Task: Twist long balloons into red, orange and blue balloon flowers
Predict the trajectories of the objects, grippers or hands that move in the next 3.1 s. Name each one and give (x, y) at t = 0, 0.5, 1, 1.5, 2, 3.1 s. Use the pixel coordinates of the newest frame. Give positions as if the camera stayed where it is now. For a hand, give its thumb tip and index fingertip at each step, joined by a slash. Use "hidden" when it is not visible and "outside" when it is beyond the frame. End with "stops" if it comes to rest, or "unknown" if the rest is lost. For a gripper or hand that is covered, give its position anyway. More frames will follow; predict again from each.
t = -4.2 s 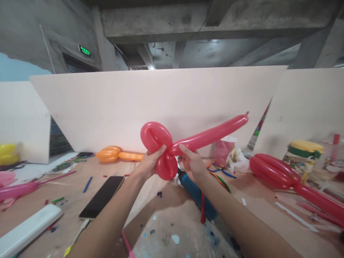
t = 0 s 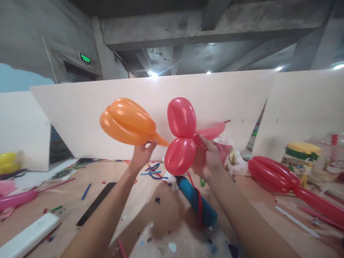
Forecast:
red balloon with two loops: (183, 140) (178, 141) (169, 143) (173, 160) (176, 175) (171, 168)
orange balloon flower: hidden hidden (137, 122) (163, 138) (191, 156) (193, 160)
right hand: (197, 134)/(193, 134) (188, 143)/(185, 143) (173, 154)/(172, 156) (202, 174)/(207, 151) (202, 153)/(209, 140) (207, 159)/(203, 145)

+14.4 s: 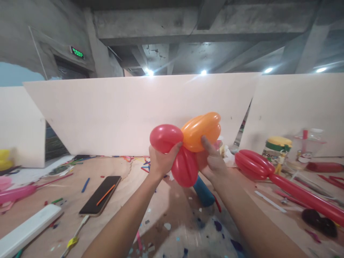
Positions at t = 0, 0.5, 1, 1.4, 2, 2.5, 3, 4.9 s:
red balloon with two loops: (179, 156) (173, 157) (166, 158) (172, 157) (167, 129) (173, 134) (174, 137) (164, 140)
orange balloon flower: (198, 134) (197, 134) (190, 137) (209, 129) (142, 81) (154, 117) (157, 118) (149, 136)
right hand: (202, 135)/(194, 127) (186, 150)/(191, 133) (185, 163)/(186, 135) (189, 167)/(183, 147) (183, 157)/(180, 147) (191, 154)/(194, 142) (191, 157)/(191, 156) (168, 173)/(171, 181)

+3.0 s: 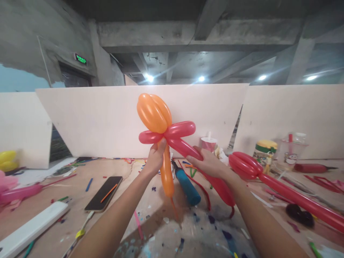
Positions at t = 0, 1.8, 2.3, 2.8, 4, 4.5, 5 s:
red balloon with two loops: (173, 138) (164, 141) (173, 144) (177, 144) (168, 142) (167, 145) (158, 143)
orange balloon flower: (158, 122) (151, 138) (155, 139) (162, 137) (153, 135) (151, 137) (142, 135)
left hand: (166, 138)/(169, 147) (159, 146)/(160, 148) (164, 148)/(166, 147) (172, 150)/(174, 151) (162, 143)/(164, 147) (159, 144)/(161, 146) (150, 142)/(151, 145)
right hand: (187, 156)/(188, 155) (168, 170)/(170, 178) (169, 148)/(168, 146) unknown

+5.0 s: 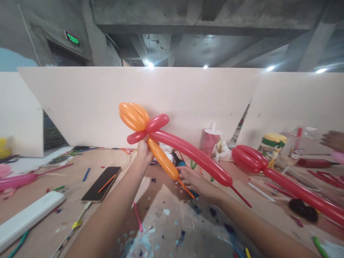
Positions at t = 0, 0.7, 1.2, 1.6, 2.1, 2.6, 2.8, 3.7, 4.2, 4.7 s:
red balloon with two loops: (159, 134) (161, 140) (153, 138) (151, 136) (152, 138) (148, 136) (148, 136) (151, 137) (154, 138) (155, 139)
orange balloon flower: (140, 124) (146, 129) (136, 128) (134, 127) (135, 129) (130, 128) (130, 128) (133, 129) (136, 129) (138, 130)
left hand: (149, 133)/(150, 136) (154, 139)/(155, 141) (146, 137)/(147, 139) (144, 137)/(145, 139) (146, 139)/(147, 140) (141, 136)/(143, 139) (143, 137)/(143, 139) (145, 138)/(145, 140) (146, 137)/(147, 140) (148, 138)/(148, 140)
right hand: (180, 170)/(176, 172) (172, 179)/(170, 196) (172, 181)/(169, 191) (171, 186)/(169, 190) (169, 192)/(172, 196) (167, 196)/(167, 197) (170, 187)/(172, 194) (170, 188)/(175, 192) stops

